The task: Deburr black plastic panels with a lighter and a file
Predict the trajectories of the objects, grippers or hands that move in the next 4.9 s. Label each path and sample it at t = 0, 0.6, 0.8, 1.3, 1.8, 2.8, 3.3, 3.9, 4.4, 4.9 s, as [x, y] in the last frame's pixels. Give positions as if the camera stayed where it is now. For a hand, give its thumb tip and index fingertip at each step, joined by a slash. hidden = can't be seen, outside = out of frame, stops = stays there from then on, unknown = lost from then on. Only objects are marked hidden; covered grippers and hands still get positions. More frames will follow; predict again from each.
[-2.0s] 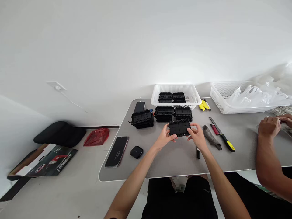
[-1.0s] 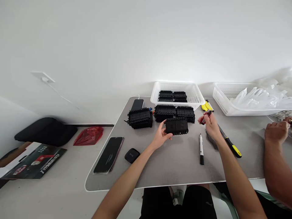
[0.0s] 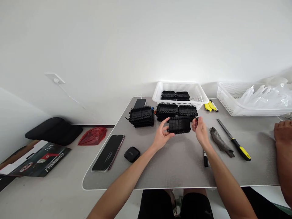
black plastic panel: [179, 125] [181, 125] [181, 126] [181, 125] [181, 125] [180, 125] [173, 121] [183, 126] [179, 127] [178, 127]
red lighter: [196, 123] [176, 131] [176, 131] [176, 131] [180, 129] [192, 126] [192, 123] [197, 123] [193, 122] [186, 129]
left hand: [175, 133]/[168, 118] [177, 135]/[172, 120] [176, 135]/[172, 121] [177, 135]/[172, 121] [177, 135]/[171, 120] [176, 134]/[170, 119] [174, 132]/[163, 121] [176, 133]/[176, 126] stops
right hand: [197, 116]/[194, 127] [175, 125]/[178, 135] [175, 126]/[178, 135] [175, 127]/[178, 134] [179, 126]/[181, 133] [191, 124]/[192, 129] [186, 121]/[189, 127] [188, 121]/[188, 121] [188, 121]/[186, 123] [186, 121]/[186, 134]

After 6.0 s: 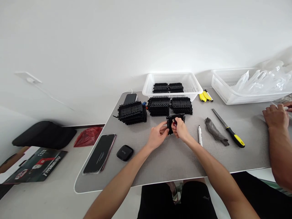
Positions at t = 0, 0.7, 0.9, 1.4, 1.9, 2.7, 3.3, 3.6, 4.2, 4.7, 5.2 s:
black plastic panel: [175, 123] [174, 122] [174, 122] [173, 122] [164, 116] [172, 117] [172, 119] stops
red lighter: [175, 124] [177, 122] [178, 122] [179, 122] [187, 115] [189, 114] [189, 119] [172, 127] [171, 127] [172, 125] [178, 123]
left hand: [170, 130]/[170, 123] [169, 129]/[169, 122] [169, 129]/[169, 122] [169, 128]/[169, 122] [163, 123]/[160, 120] [168, 127]/[164, 119] [169, 128]/[164, 120] stops
right hand: [175, 119]/[176, 127] [177, 119]/[177, 126] [178, 118]/[177, 126] [180, 117]/[178, 125] [179, 113]/[180, 117] [191, 109]/[186, 116] [192, 109]/[189, 123] [171, 120]/[173, 132] [170, 122]/[172, 130] [172, 123]/[174, 129] [177, 120]/[178, 126]

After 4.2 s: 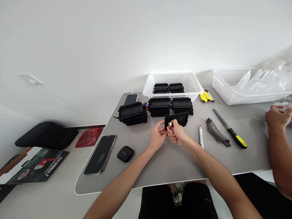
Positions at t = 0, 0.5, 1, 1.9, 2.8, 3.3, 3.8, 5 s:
red lighter: [172, 127] [173, 126] [179, 123] [186, 119] [190, 115] [197, 112] [180, 126] [181, 127]
right hand: [170, 123]/[172, 131] [172, 123]/[174, 129] [177, 121]/[179, 127] [188, 113]/[186, 123] [184, 112]/[184, 117] [193, 108]/[190, 115] [178, 118]/[178, 127] [177, 122]/[178, 128]

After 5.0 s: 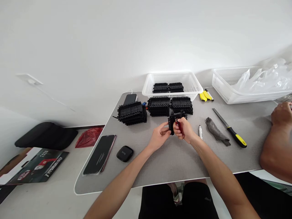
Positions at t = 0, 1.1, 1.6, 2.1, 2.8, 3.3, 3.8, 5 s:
black plastic panel: [177, 121] [169, 116] [175, 132] [181, 132] [175, 122] [169, 116] [172, 115] [174, 117]
red lighter: [180, 127] [191, 120] [186, 119] [189, 118] [194, 113] [181, 124] [174, 130] [174, 131]
left hand: [172, 131]/[172, 124] [165, 126]/[163, 120] [163, 130]/[166, 130] [165, 126]/[166, 120] [167, 127]/[167, 127] [162, 123]/[162, 122] [164, 125]/[165, 123] [166, 126]/[167, 124]
right hand: [177, 121]/[178, 128] [187, 109]/[185, 119] [177, 120]/[184, 124] [180, 122]/[181, 124] [187, 112]/[189, 115] [179, 116]/[179, 127] [172, 123]/[173, 132] [172, 126]/[173, 132]

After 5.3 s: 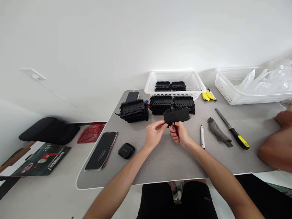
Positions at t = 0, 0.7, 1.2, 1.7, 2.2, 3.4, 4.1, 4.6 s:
black plastic panel: [177, 116] [173, 114] [173, 115] [173, 114] [171, 114] [172, 115] [180, 122] [178, 127]
red lighter: [176, 130] [185, 123] [185, 124] [185, 123] [225, 107] hidden [220, 124] [220, 124]
left hand: [168, 124]/[169, 122] [164, 122]/[164, 120] [165, 123]/[165, 120] [165, 123]/[165, 120] [163, 122]/[163, 119] [164, 121]/[164, 119] [172, 130]/[174, 129] [176, 135]/[178, 122]
right hand: [174, 124]/[174, 131] [184, 117]/[183, 124] [183, 119]/[184, 125] [183, 118]/[184, 125] [218, 105]/[221, 105] [215, 118]/[215, 119] [187, 129]/[184, 122] [188, 131]/[186, 128]

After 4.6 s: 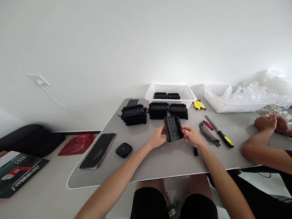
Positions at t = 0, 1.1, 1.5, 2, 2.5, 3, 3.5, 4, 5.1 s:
black plastic panel: [173, 128] [169, 127] [169, 128] [169, 135] [171, 132] [169, 123] [168, 124] stops
metal file with yellow and black handle: [219, 132] [221, 131] [208, 116] [178, 119] [181, 117] [186, 114] [177, 124] [179, 122] [179, 122]
left hand: [172, 134]/[173, 123] [164, 122]/[168, 123] [165, 123]/[166, 124] [163, 121]/[168, 127] [159, 119]/[167, 125] [169, 130]/[164, 122] [169, 129]/[164, 121] stops
right hand: [182, 132]/[180, 130] [220, 133]/[223, 136] [206, 121]/[205, 122] [178, 126]/[180, 129] [180, 124]/[180, 126] [187, 118]/[185, 123] [180, 125]/[182, 129] [181, 124]/[184, 127] [182, 124]/[184, 126]

